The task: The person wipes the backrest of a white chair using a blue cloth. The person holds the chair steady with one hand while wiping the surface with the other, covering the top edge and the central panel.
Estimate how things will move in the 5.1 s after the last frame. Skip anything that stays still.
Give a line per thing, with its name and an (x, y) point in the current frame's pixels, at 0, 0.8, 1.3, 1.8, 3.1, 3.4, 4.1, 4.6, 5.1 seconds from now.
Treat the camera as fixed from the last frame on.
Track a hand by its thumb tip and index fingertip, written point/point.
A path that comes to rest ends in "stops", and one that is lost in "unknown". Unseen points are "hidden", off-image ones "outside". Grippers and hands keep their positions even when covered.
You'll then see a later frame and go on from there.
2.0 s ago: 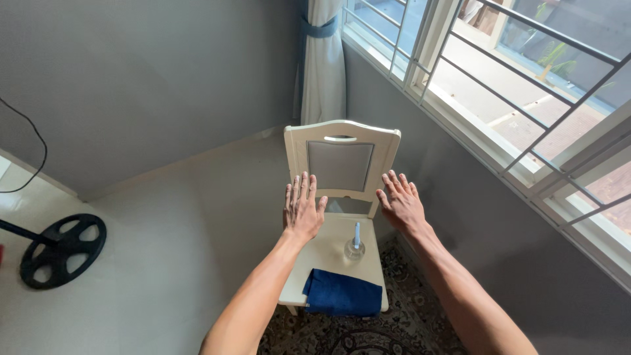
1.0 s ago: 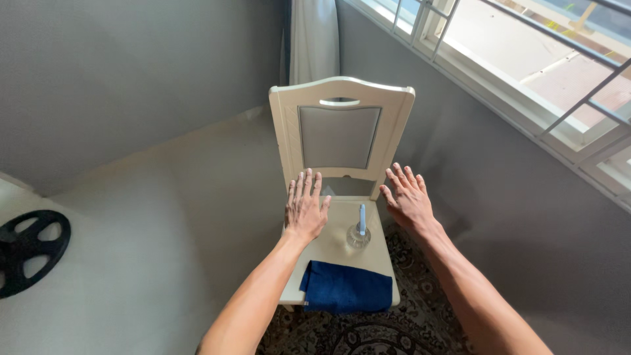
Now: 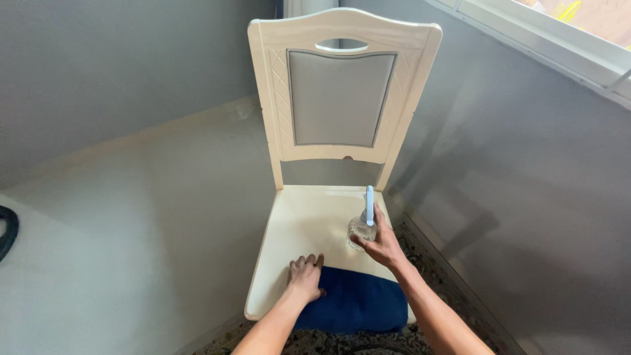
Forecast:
blue cloth: (355, 300) (279, 238) (240, 113) (227, 114) (277, 133) (277, 148) (281, 110) (232, 14) (252, 6)
clear spray bottle with light blue trigger: (363, 225) (358, 221) (314, 140) (298, 132) (366, 203) (358, 219) (359, 234) stops
left hand: (324, 295)/(321, 253) (282, 201)/(276, 197) (213, 99)/(223, 120) (207, 82)/(217, 100) (273, 100)/(278, 107) (281, 123)/(280, 123) (279, 91)/(286, 93) (207, 19)/(210, 10) (238, 1)/outside
right hand: (351, 238)/(374, 200) (364, 204)/(360, 173) (298, 90)/(290, 83) (295, 80)/(291, 88) (359, 169)/(366, 160) (351, 196)/(357, 181) (352, 160)/(372, 129) (256, 39)/(263, 25) (269, 42)/(255, 6)

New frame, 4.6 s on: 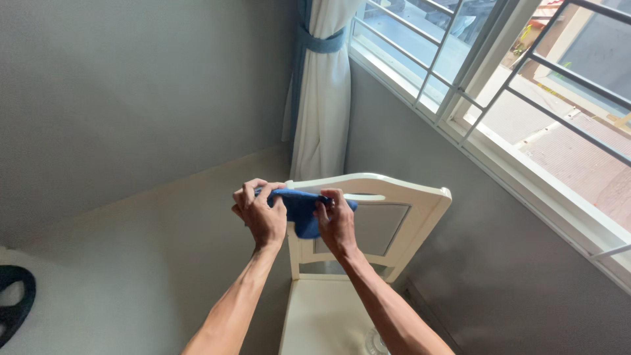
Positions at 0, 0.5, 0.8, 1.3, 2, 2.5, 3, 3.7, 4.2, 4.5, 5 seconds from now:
blue cloth: (305, 209) (318, 192) (382, 189) (336, 183) (419, 186) (346, 183) (303, 200) (415, 196) (356, 184) (308, 195) (376, 189)
left hand: (278, 197)/(282, 192) (302, 174)/(305, 167) (344, 173)/(338, 150) (286, 161)/(287, 159) (335, 171)/(334, 178) (289, 174)/(290, 160) (264, 169)/(272, 165) (329, 169)/(326, 174) (297, 157)/(304, 157) (267, 161)/(273, 158) (323, 180)/(325, 178)
right hand: (314, 204)/(321, 192) (324, 203)/(316, 181) (401, 197)/(400, 174) (303, 191)/(301, 164) (411, 189)/(417, 176) (320, 181)/(325, 175) (289, 220)/(271, 202) (427, 202)/(437, 183) (325, 173)/(333, 175) (282, 215)/(277, 205) (391, 197)/(387, 172)

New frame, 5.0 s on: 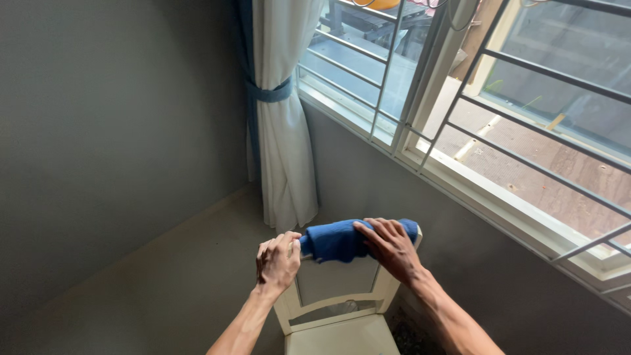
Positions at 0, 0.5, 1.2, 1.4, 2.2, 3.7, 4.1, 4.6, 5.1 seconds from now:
blue cloth: (350, 240) (391, 247) (386, 234) (380, 270) (379, 295) (367, 280) (403, 239) (386, 288) (387, 250)
left hand: (297, 240)/(298, 236) (340, 237)/(332, 230) (346, 223)/(336, 226) (342, 223)/(332, 227) (344, 235)/(335, 236) (345, 240)/(337, 240) (345, 244)/(339, 241) (347, 248)/(341, 246) (352, 249)/(344, 243)
right hand: (366, 243)/(358, 222) (400, 240)/(412, 227) (392, 257)/(393, 239) (386, 272)/(384, 254) (376, 292)/(380, 283) (372, 289)/(381, 275) (392, 237)/(420, 224) (383, 283)/(393, 270) (391, 235)/(407, 226)

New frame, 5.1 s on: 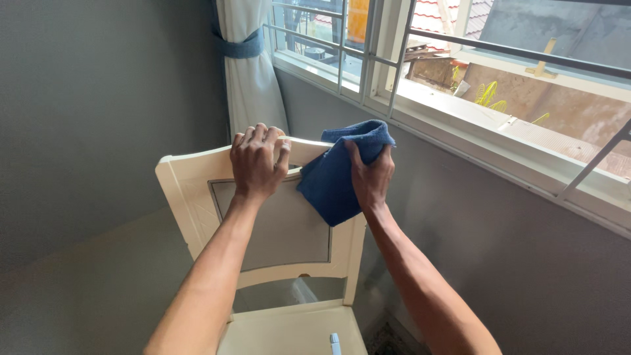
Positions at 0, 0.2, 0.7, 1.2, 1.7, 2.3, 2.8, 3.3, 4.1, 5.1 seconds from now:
blue cloth: (345, 173) (340, 208) (341, 212) (340, 245) (349, 178) (340, 254) (342, 207) (346, 211) (350, 208) (348, 251)
left hand: (287, 140)/(281, 139) (287, 145)/(282, 135) (281, 144)/(281, 128) (201, 147)/(188, 129) (172, 154)/(180, 158) (168, 157)/(177, 158) (166, 153)/(178, 156) (175, 150)/(186, 151) (177, 152)/(189, 157) (183, 150)/(193, 159)
right hand: (348, 148)/(370, 142) (344, 186)/(369, 179) (339, 186)/(352, 179) (337, 221)/(349, 213) (341, 144)/(355, 150) (336, 229)/(344, 224) (339, 170)/(349, 167) (343, 173)/(357, 172) (351, 175)/(368, 175) (347, 215)/(355, 217)

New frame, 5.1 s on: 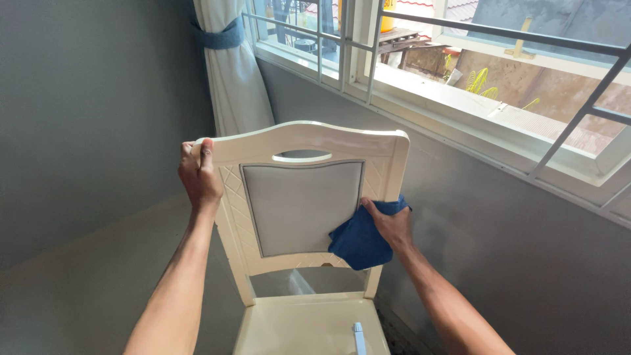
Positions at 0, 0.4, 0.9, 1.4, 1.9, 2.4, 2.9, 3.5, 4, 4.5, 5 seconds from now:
blue cloth: (366, 237) (367, 229) (368, 212) (382, 179) (362, 232) (317, 155) (303, 167) (227, 176) (366, 164) (233, 171) (354, 165)
left hand: (202, 140)/(210, 149) (200, 140)/(207, 148) (202, 143)/(206, 152) (201, 143)/(204, 151) (203, 142)/(206, 150) (174, 145)/(209, 149) (161, 149)/(208, 147) (165, 154)/(195, 135) (168, 148)/(189, 134) (165, 156)/(190, 137) (186, 151)/(201, 145)
right hand: (364, 201)/(370, 203) (365, 195)/(372, 198) (370, 179)/(385, 178) (370, 157)/(390, 143) (345, 247)/(343, 230) (277, 140)/(291, 105) (291, 164)/(284, 133) (201, 171)/(187, 138) (351, 149)/(360, 115) (205, 160)/(206, 126) (338, 150)/(347, 119)

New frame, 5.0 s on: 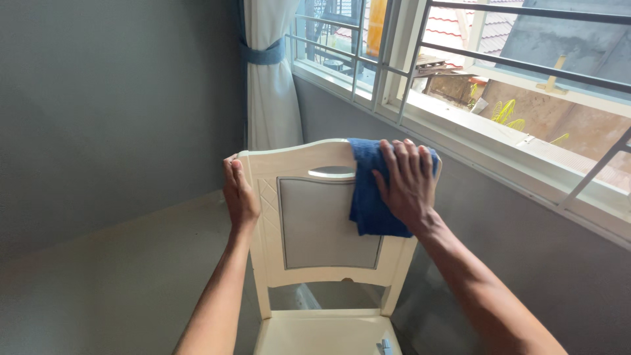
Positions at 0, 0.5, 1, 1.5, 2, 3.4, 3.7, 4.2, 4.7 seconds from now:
blue cloth: (389, 186) (341, 169) (321, 176) (368, 175) (266, 178) (317, 178) (400, 189) (284, 182) (392, 192)
left hand: (234, 162)/(245, 157) (227, 161)/(241, 156) (225, 162)/(228, 149) (229, 163)/(241, 153) (223, 163)/(238, 153) (230, 160)/(239, 152) (232, 161)/(242, 155) (234, 163)/(242, 161) (238, 159)/(245, 155)
right hand: (374, 171)/(386, 142) (330, 126)/(341, 130) (303, 143)/(317, 138) (370, 130)/(381, 159) (233, 154)/(247, 143) (303, 166)/(300, 136) (393, 174)/(402, 146) (292, 207)/(272, 182) (402, 219)/(390, 193)

